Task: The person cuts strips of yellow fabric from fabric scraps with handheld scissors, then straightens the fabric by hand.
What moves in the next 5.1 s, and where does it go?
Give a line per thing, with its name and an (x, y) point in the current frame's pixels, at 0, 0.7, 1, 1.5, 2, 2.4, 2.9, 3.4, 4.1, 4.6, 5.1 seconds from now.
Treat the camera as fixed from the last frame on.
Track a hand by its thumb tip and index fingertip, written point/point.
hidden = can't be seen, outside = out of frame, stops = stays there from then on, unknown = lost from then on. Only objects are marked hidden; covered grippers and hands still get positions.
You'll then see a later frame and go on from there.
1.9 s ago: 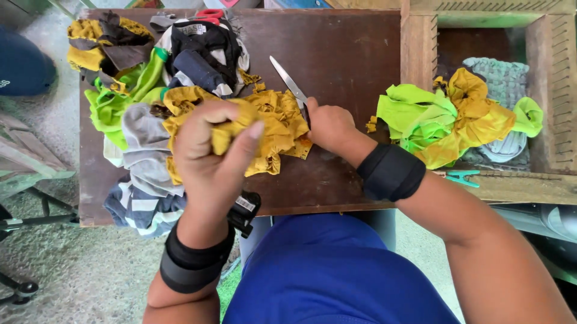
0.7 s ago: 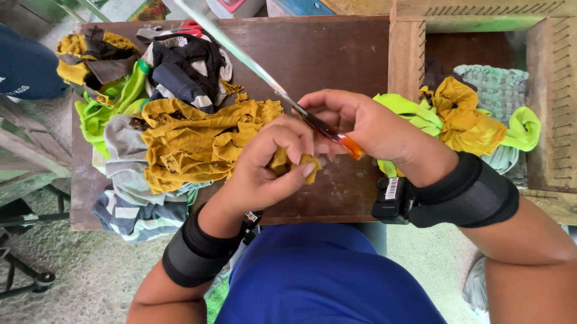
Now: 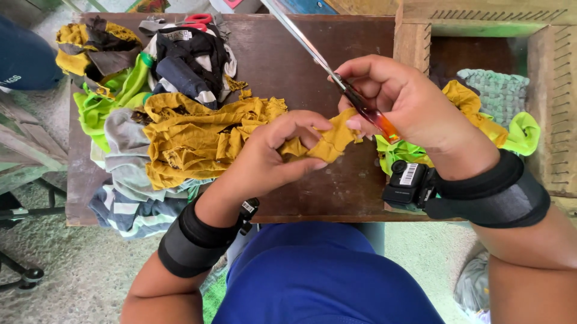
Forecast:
scissors with amber handles: (332, 76) (345, 104) (353, 137) (361, 127) (359, 133) (355, 135) (357, 134) (354, 134) (357, 135) (357, 141) (352, 140)
yellow fabric strip: (326, 141) (270, 146) (246, 137) (254, 136) (269, 133) (271, 133) (270, 132) (268, 131) (264, 137) (270, 141) (273, 139)
left hand: (321, 165)/(326, 127) (291, 156)/(291, 142) (264, 144)/(250, 122) (264, 149)/(254, 122) (279, 150)/(271, 121) (280, 148)/(275, 121) (279, 147)/(274, 117) (282, 144)/(273, 116) (275, 143)/(270, 122) (280, 145)/(274, 134) (284, 143)/(278, 133)
right hand: (349, 121)/(339, 79) (378, 147)/(357, 112) (397, 167)/(362, 130) (408, 153)/(376, 121) (399, 162)/(367, 127) (395, 163)/(363, 129) (396, 163)/(363, 130) (394, 160)/(362, 128) (398, 161)/(368, 130) (399, 167)/(365, 138) (395, 168)/(363, 137)

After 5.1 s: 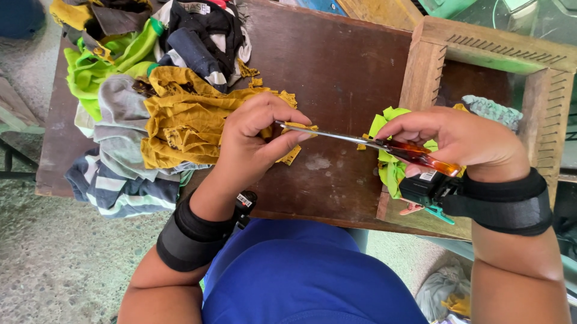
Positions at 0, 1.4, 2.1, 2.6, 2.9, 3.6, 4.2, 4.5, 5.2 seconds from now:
scissors with amber handles: (368, 142) (365, 151) (358, 152) (353, 154) (345, 154) (318, 106) (306, 107) (316, 125) (316, 125)
yellow fabric strip: (296, 129) (306, 138) (312, 142) (315, 145) (317, 151) (317, 147) (308, 128) (312, 127) (301, 119)
left hand: (306, 134)/(302, 123) (314, 145)/(309, 133) (321, 151)/(319, 137) (321, 152)/(321, 141) (317, 153)/(323, 142) (314, 147)/(324, 137) (314, 129)/(315, 121) (316, 129)/(318, 123) (245, 105)/(294, 65)
right hand: (407, 176)/(378, 140) (406, 187)/(376, 152) (396, 188)/(365, 153) (387, 192)/(357, 157) (380, 188)/(355, 154) (334, 127)/(328, 104) (329, 121)/(318, 106) (325, 137)/(304, 113) (310, 124)/(301, 106)

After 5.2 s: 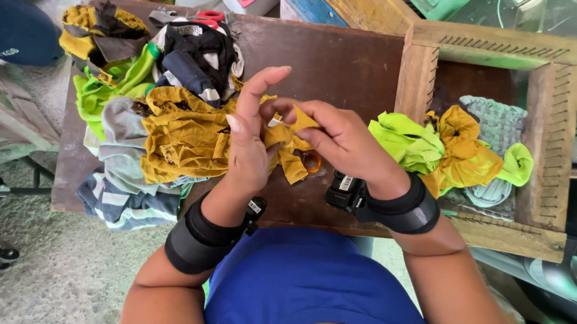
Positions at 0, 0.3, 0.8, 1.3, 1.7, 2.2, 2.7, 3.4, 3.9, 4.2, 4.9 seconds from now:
yellow fabric strip: (290, 129) (292, 133) (302, 140) (308, 134) (311, 121) (310, 130) (303, 108) (310, 124) (314, 131) (331, 132) (307, 117)
left hand: (231, 120)/(281, 77) (255, 121)/(285, 85) (271, 123)/(296, 82) (297, 127)/(293, 104) (295, 130)/(288, 123) (300, 136)/(298, 132) (293, 118)/(291, 112) (307, 131)/(308, 115) (304, 136)/(303, 131) (307, 147)/(311, 141) (289, 123)/(291, 116)
right hand: (300, 132)/(291, 115) (301, 142)/(297, 122) (301, 161)/(296, 129) (312, 142)/(307, 135) (318, 144)/(296, 99) (324, 144)/(294, 90) (314, 110)/(312, 108) (309, 125)/(304, 118) (330, 123)/(336, 117) (330, 107)/(334, 109) (319, 121)/(318, 112)

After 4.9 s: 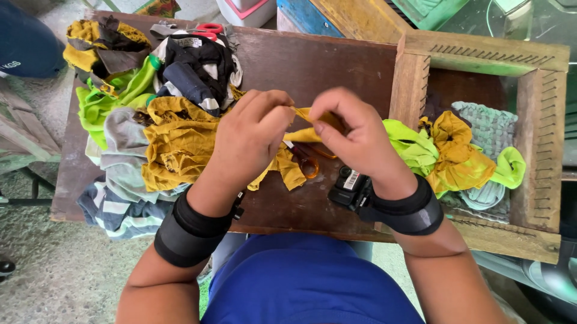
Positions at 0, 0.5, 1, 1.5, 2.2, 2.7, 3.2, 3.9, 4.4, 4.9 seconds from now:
yellow fabric strip: (305, 121) (304, 110) (298, 121) (292, 128) (317, 113) (311, 127) (314, 125) (318, 140) (320, 128) (326, 130)
left hand: (288, 126)/(289, 120) (297, 112)/(289, 109) (294, 110)/(288, 103) (294, 117)/(291, 111) (315, 150)/(319, 137) (310, 126)/(308, 121) (308, 134)/(309, 113) (307, 145)/(314, 135) (309, 134)/(313, 120) (314, 132)/(314, 121)
right hand: (317, 125)/(315, 116) (300, 128)/(305, 111) (293, 145)/(303, 131) (291, 156)/(305, 144) (323, 130)/(314, 121) (300, 139)/(313, 131) (312, 128)/(314, 127) (314, 143)/(321, 147) (314, 138)/(324, 127) (325, 125)/(334, 122)

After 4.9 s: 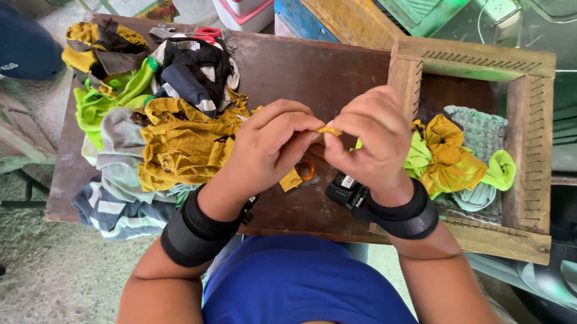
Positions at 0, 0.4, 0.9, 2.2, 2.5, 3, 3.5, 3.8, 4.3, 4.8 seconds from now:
yellow fabric strip: (326, 131) (324, 131) (318, 119) (315, 130) (312, 135) (317, 130) (307, 132) (315, 133) (311, 137) (289, 140)
left hand: (314, 133)/(315, 123) (317, 127)/(317, 121) (312, 124)/(309, 116) (307, 129)/(303, 124) (308, 129)/(305, 125) (309, 136)/(312, 124) (295, 120)/(290, 118) (302, 127)/(297, 123) (304, 133)/(302, 127) (282, 116)/(279, 113)
right hand: (325, 127)/(335, 123) (335, 134)/(335, 133) (323, 127)/(327, 129) (313, 135)/(321, 121) (312, 140)/(322, 135) (316, 132)/(326, 124) (321, 135)/(325, 128) (306, 137)/(321, 122) (314, 139)/(328, 131) (292, 172)/(301, 164)

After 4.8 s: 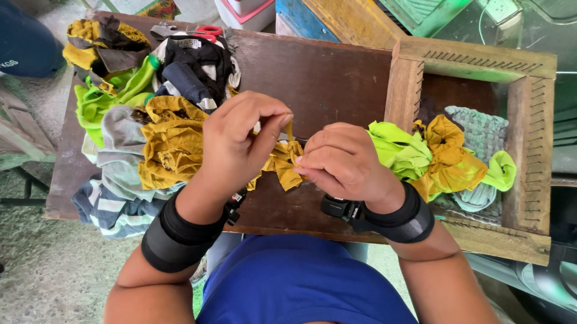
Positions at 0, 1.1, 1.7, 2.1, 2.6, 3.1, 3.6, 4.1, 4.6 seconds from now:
scissors with amber handles: (293, 146) (293, 146) (293, 146) (293, 146) (294, 136) (291, 126) (301, 118) (331, 92) (329, 110)
yellow fabric strip: (291, 140) (300, 148) (303, 144) (275, 136) (184, 143) (173, 139) (242, 136) (274, 112) (271, 95)
left hand: (284, 115)/(281, 111) (270, 146)/(237, 152) (264, 145)/(226, 154) (270, 150)/(254, 149) (177, 152)/(189, 152) (166, 161)/(184, 145) (225, 145)/(240, 153) (257, 119)/(271, 129) (249, 109)/(268, 110)
right hand: (294, 171)/(303, 163) (333, 150)/(353, 145) (344, 143)/(363, 136) (296, 139)/(297, 123) (323, 158)/(316, 144) (310, 125)/(310, 121) (328, 137)/(312, 115) (383, 130)/(353, 88) (376, 158)/(349, 105)

